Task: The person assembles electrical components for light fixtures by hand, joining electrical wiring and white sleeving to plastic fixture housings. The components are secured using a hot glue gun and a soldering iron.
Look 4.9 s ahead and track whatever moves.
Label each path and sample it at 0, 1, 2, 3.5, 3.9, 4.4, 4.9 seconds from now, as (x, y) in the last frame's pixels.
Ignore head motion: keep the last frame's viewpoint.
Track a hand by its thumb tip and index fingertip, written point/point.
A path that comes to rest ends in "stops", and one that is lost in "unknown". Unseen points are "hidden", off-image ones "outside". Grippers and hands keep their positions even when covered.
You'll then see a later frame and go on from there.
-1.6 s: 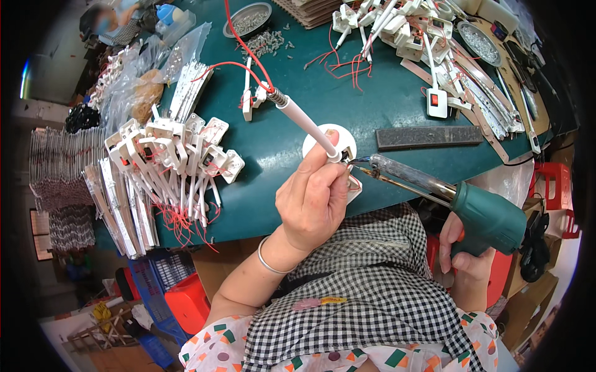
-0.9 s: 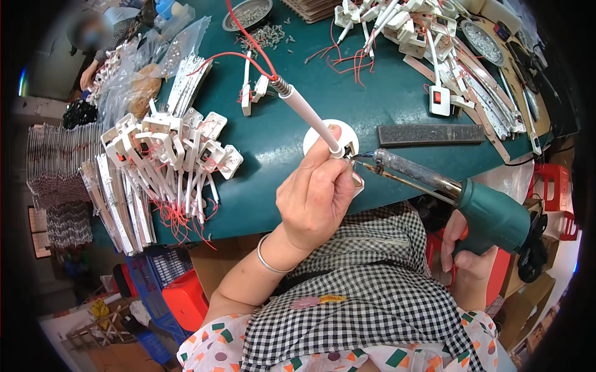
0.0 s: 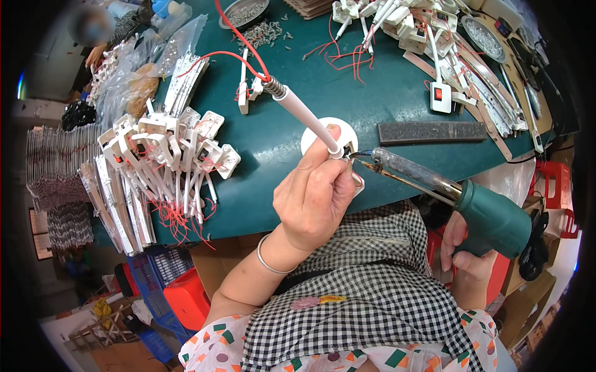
green soldering gun: (484, 212) (494, 209) (506, 211) (502, 204) (505, 200) (495, 173) (451, 133)
right hand: (459, 258)/(460, 220) (466, 261)/(466, 210) (476, 259)/(472, 207) (472, 254)/(471, 202) (472, 260)/(470, 203) (466, 224)/(461, 173) (419, 187)/(419, 133)

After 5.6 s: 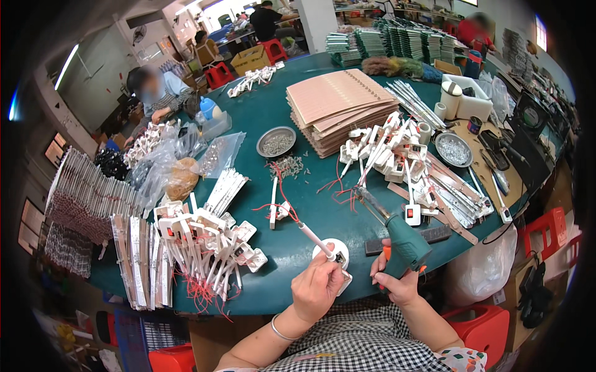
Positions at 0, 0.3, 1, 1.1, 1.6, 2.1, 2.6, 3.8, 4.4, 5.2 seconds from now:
green soldering gun: (403, 240) (404, 241) (401, 243) (401, 243) (403, 239) (414, 246) (418, 247) (446, 233) (446, 232) (458, 246)
white fixture housing with tube and red wires: (325, 250) (325, 250) (323, 249) (323, 249) (321, 251) (334, 282) (341, 294) (245, 217) (160, 214) (159, 212)
left hand: (339, 265)/(333, 265) (339, 265)/(333, 265) (338, 265)/(333, 264) (337, 265)/(333, 264) (336, 268)/(333, 264) (357, 296)/(349, 291) (358, 299)/(356, 292) (212, 252)/(209, 240) (160, 243)/(152, 232) (411, 222)/(408, 196)
right hand: (375, 278)/(385, 242) (375, 278)/(384, 242) (371, 281)/(381, 245) (370, 282)/(380, 246) (369, 275)/(379, 239) (364, 294)/(384, 245) (366, 291)/(388, 246) (404, 267)/(424, 228) (402, 266)/(421, 229) (419, 261)/(442, 235)

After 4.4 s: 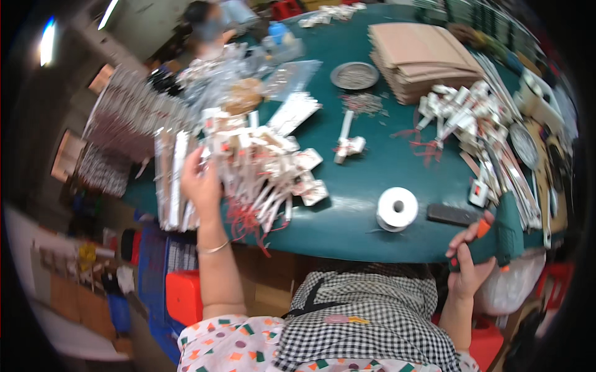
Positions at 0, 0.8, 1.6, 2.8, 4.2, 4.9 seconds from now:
green soldering gun: (507, 223) (507, 245) (518, 234) (487, 235) (476, 207) (487, 216)
white fixture housing with tube and red wires: (480, 185) (475, 185) (469, 208) (417, 223) (410, 248) (383, 265)
left hand: (209, 162)/(202, 149) (471, 201)/(475, 173) (463, 240)/(474, 219) (414, 230)/(415, 164) (396, 262)/(406, 245) (398, 243)/(398, 244)
right hand: (460, 243)/(484, 211) (471, 244)/(497, 227) (479, 254)/(500, 222) (411, 262)/(466, 212) (415, 228)/(446, 197) (429, 244)/(464, 205)

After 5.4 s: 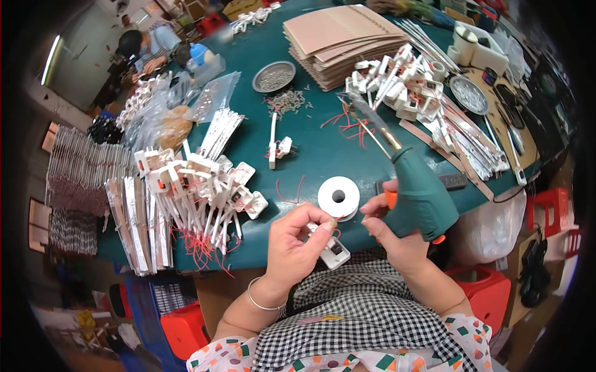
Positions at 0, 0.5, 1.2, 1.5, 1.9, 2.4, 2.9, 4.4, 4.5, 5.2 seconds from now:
green soldering gun: (417, 188) (393, 204) (405, 219) (432, 180) (404, 203) (396, 214) (408, 213) (405, 204) (402, 204) (392, 185)
white fixture housing with tube and red wires: (326, 244) (332, 248) (339, 250) (338, 246) (335, 249) (335, 253) (335, 244) (333, 231) (333, 229) (309, 245)
left hand: (329, 224)/(330, 229) (341, 231)/(340, 230) (346, 234)/(348, 234) (344, 231)/(343, 230) (342, 227)/(342, 232) (345, 230)/(344, 233) (352, 236)/(352, 231) (331, 223)/(329, 216) (332, 224)/(330, 217) (363, 286)/(362, 275)
right hand: (366, 225)/(380, 184) (354, 227)/(354, 208) (395, 212)/(394, 208) (387, 209)/(395, 188) (364, 228)/(368, 197) (359, 234)/(358, 220) (366, 232)/(367, 222) (374, 229)/(386, 199) (371, 232)/(382, 201) (370, 243)/(375, 197)

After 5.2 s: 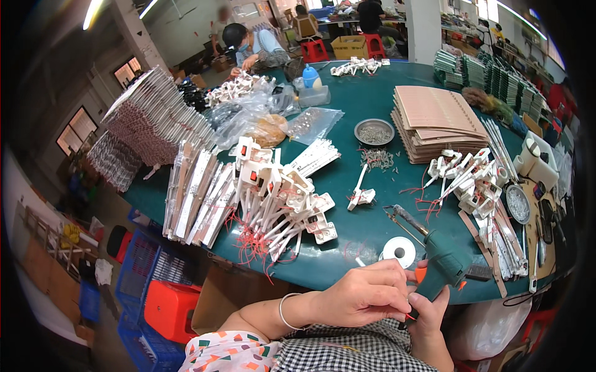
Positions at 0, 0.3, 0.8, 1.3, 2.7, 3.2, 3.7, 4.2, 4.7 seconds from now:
green soldering gun: (442, 256) (462, 259) (462, 248) (452, 255) (472, 284) (449, 266) (475, 290) (482, 310) (464, 264)
white fixture housing with tube and red wires: (377, 277) (408, 272) (401, 243) (394, 246) (396, 242) (393, 243) (395, 245) (397, 241) (408, 247)
left hand: (403, 320)/(408, 310) (405, 312)/(409, 301) (390, 276)/(394, 269) (391, 269)/(392, 264) (397, 263)/(400, 259) (398, 262)/(398, 258) (397, 262)/(397, 259) (398, 258)/(399, 256) (407, 266)/(404, 263)
right hand: (411, 294)/(425, 262) (414, 294)/(438, 259) (413, 272)/(439, 244) (411, 268)/(434, 247) (424, 298)/(451, 269) (407, 280)/(430, 253) (435, 305)/(453, 275) (445, 332)/(459, 300) (422, 289)/(443, 252)

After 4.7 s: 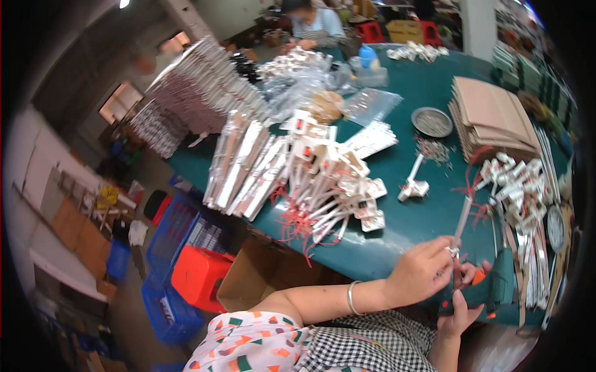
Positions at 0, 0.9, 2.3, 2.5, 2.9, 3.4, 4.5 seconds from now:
green soldering gun: (501, 277) (500, 268) (497, 276) (498, 302) (505, 330) (492, 343) (486, 336)
white fixture housing with tube and red wires: (454, 246) (464, 242) (460, 240) (464, 244) (445, 238) stops
left hand: (449, 266)/(447, 263) (458, 260)/(456, 257) (453, 261)/(454, 254) (455, 264)/(459, 255) (442, 260)/(445, 257) stops
right hand: (457, 294)/(485, 260) (464, 256)/(477, 258) (464, 275)/(486, 259) (479, 292)/(496, 272) (473, 352)/(486, 321) (459, 364)/(469, 338) (452, 353)/(460, 340)

